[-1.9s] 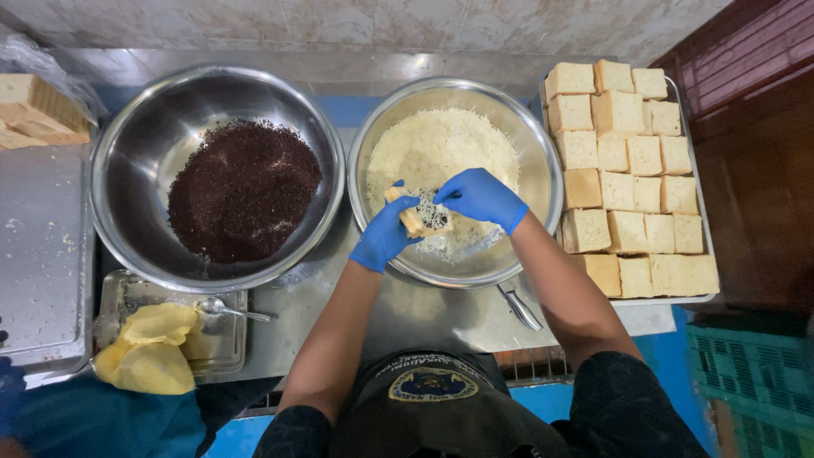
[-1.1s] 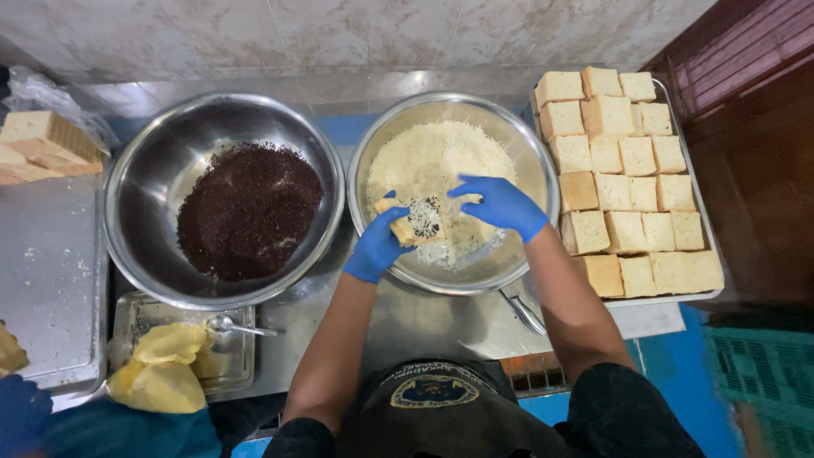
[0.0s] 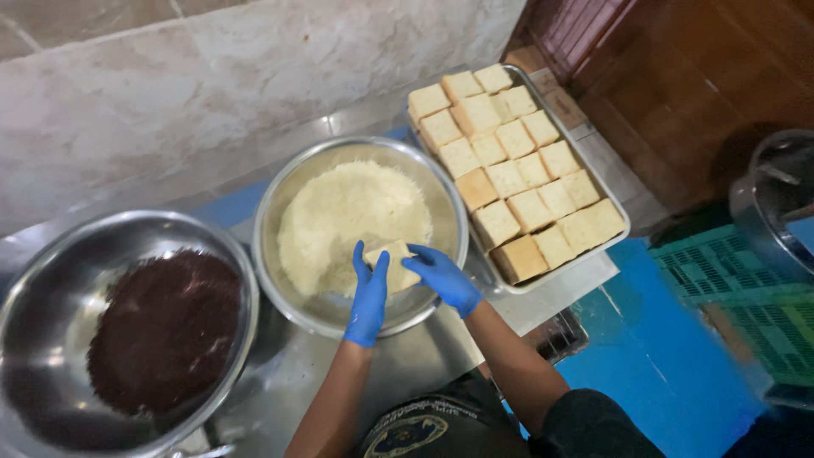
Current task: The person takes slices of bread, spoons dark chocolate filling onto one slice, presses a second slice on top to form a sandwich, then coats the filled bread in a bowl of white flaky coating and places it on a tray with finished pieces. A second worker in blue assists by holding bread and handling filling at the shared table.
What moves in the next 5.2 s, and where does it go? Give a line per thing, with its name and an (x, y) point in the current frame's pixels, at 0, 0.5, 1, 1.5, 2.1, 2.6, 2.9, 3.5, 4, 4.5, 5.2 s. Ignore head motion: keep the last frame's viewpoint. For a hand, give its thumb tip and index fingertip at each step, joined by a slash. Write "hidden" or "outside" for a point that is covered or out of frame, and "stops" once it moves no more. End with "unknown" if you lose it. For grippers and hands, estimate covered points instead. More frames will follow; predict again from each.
square white bread sandwich: (392, 265) (522, 105) (502, 99) hidden hidden hidden hidden hidden hidden hidden hidden
left hand: (383, 257)/(359, 241) (365, 276)/(342, 264) (350, 291)/(327, 283) (225, 402)/(233, 378) outside/(134, 427) outside/(168, 424) outside outside (86, 430)/(58, 419) (82, 404)/(77, 385) (70, 406)/(70, 386)
right hand: (409, 260)/(408, 248) (539, 97)/(535, 93) (506, 88)/(503, 90) (394, 125)/(378, 124) (132, 429)/(125, 415) (177, 400)/(175, 391) (196, 331)/(195, 314) (166, 414)/(157, 409) (128, 379)/(130, 379) (83, 383)/(83, 381) (98, 379)/(89, 383)

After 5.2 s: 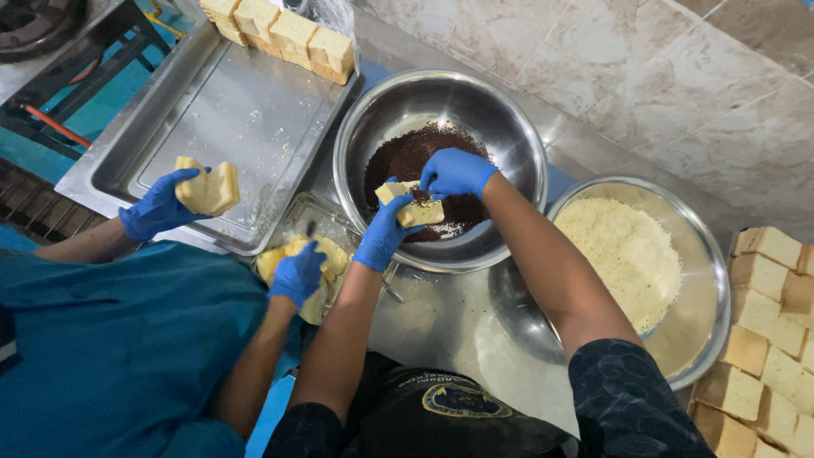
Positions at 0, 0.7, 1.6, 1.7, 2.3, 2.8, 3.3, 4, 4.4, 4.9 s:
square white bread sandwich: (412, 204) (409, 201) (387, 193) (390, 195) (409, 198) (404, 197) (403, 196) (451, 231) (504, 265) (552, 288)
left hand: (408, 192)/(400, 175) (405, 194)/(394, 171) (384, 184)/(371, 164) (387, 187)/(372, 167) (404, 190)/(394, 169) (399, 184)/(401, 176) (395, 189)/(390, 170) (449, 230)/(449, 206) (505, 267)/(509, 245) (558, 288)/(557, 261)
right hand: (431, 194)/(420, 189) (428, 200)/(414, 196) (402, 249)/(398, 245) (413, 248)/(406, 243) (430, 181)/(421, 173) (423, 195)/(410, 188) (425, 177)/(418, 165) (604, 321)/(611, 311) (584, 333)/(587, 314) (574, 344)/(567, 321)

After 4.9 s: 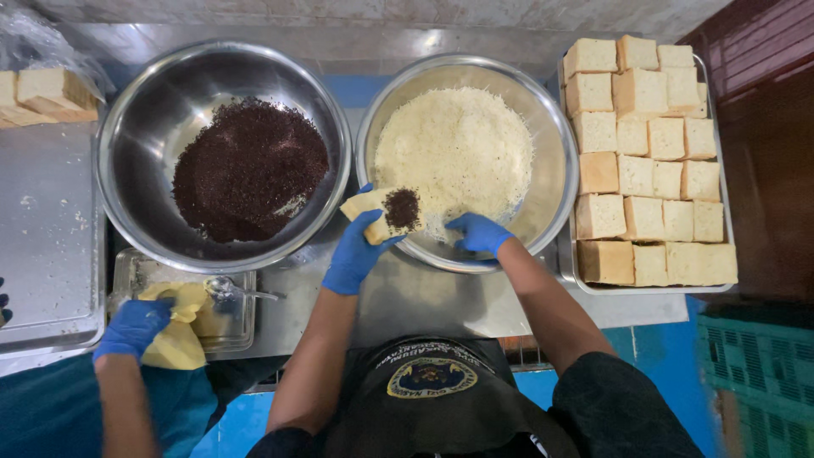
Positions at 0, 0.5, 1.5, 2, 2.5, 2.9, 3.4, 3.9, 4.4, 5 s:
square white bread sandwich: (385, 212) (421, 198) (432, 196) (424, 193) (428, 191) (436, 191) (447, 200) (477, 204) (559, 196) (640, 133)
left hand: (374, 214)/(371, 185) (415, 194)/(411, 170) (422, 185)/(421, 164) (424, 179)/(427, 167) (422, 178)/(428, 169) (427, 182)/(423, 162) (422, 180)/(434, 165) (479, 197)/(459, 162) (532, 194)/(515, 171) (504, 198)/(483, 180)
right hand: (453, 246)/(441, 228) (467, 219)/(457, 216) (451, 185)/(442, 179) (451, 194)/(443, 188) (456, 192)/(443, 187) (463, 176)/(455, 170) (479, 193)/(462, 188) (500, 200)/(487, 192) (578, 192)/(568, 178) (662, 127)/(652, 124)

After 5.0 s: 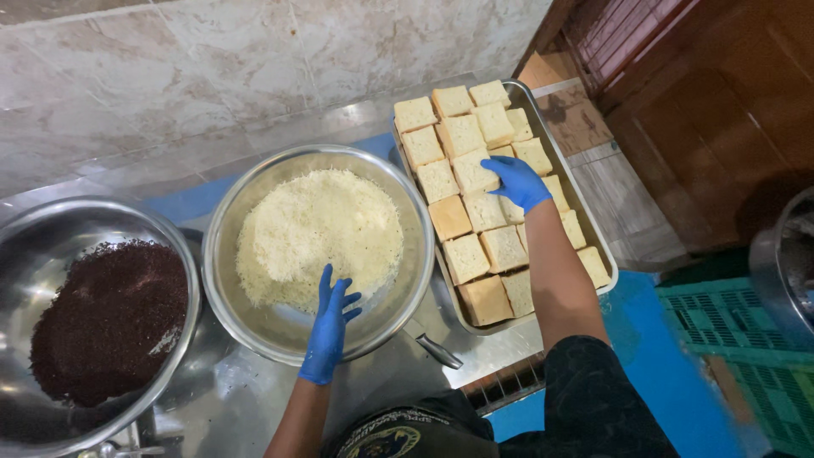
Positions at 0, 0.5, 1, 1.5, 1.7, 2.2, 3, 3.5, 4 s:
left hand: (341, 284)/(329, 266) (340, 282)/(331, 262) (236, 343)/(244, 321) outside outside (61, 448)/(95, 404) outside outside outside
right hand: (486, 164)/(484, 160) (478, 164)/(482, 161) (396, 197)/(398, 190) outside outside outside/(34, 435) (92, 379)/(93, 362) (114, 402)/(116, 394) outside

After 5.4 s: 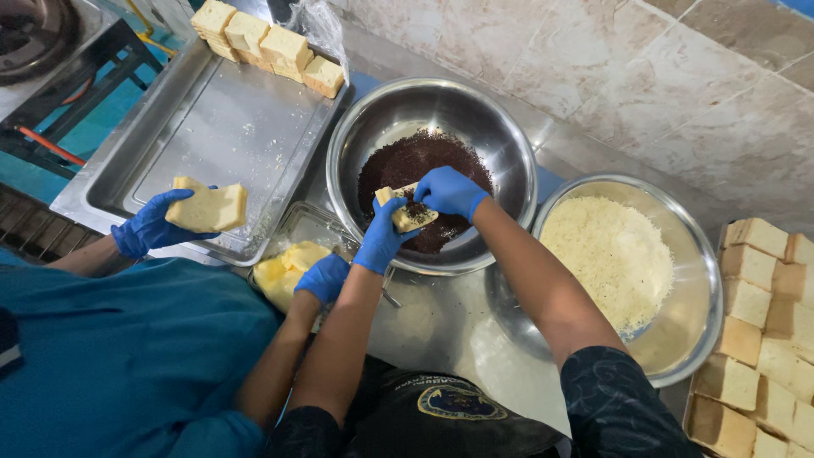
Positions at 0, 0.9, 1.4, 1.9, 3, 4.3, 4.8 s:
square white bread sandwich: (407, 207) (391, 200) (407, 208) (406, 206) (434, 229) (586, 291) (601, 296)
left hand: (402, 196)/(396, 188) (387, 190)/(381, 180) (403, 195)/(401, 187) (401, 197)/(394, 187) (422, 227)/(424, 209) (587, 284)/(578, 268) (610, 283)/(602, 275)
right hand: (428, 201)/(416, 199) (417, 257)/(407, 250) (420, 206)/(413, 201) (428, 194)/(417, 190) (586, 315)/(584, 301) (624, 316)/(617, 304) (621, 304)/(616, 294)

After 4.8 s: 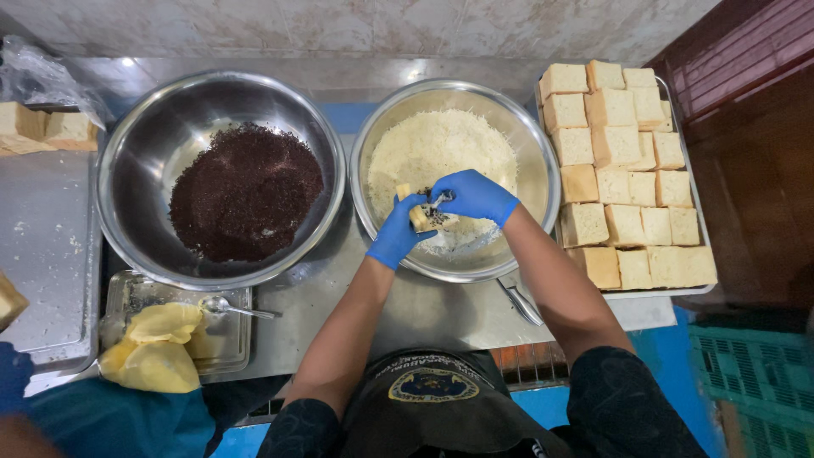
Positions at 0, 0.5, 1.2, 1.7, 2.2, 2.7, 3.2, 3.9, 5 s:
square white bread sandwich: (422, 210) (430, 210) (431, 206) (427, 208) (424, 208) (437, 210) (462, 208) (665, 149) hidden
left hand: (419, 195)/(418, 190) (423, 195)/(422, 189) (424, 195)/(420, 187) (416, 192)/(424, 188) (414, 192)/(421, 187) (411, 183)/(430, 181) (468, 202)/(447, 182) (483, 204)/(463, 190) (295, 268)/(309, 254)
right hand: (441, 208)/(435, 201) (440, 193)/(429, 190) (448, 181)/(439, 180) (440, 204)/(433, 201) (446, 205)/(434, 197) (464, 211)/(460, 192) (474, 218)/(482, 199) (685, 148)/(680, 145) (473, 165)/(462, 150)

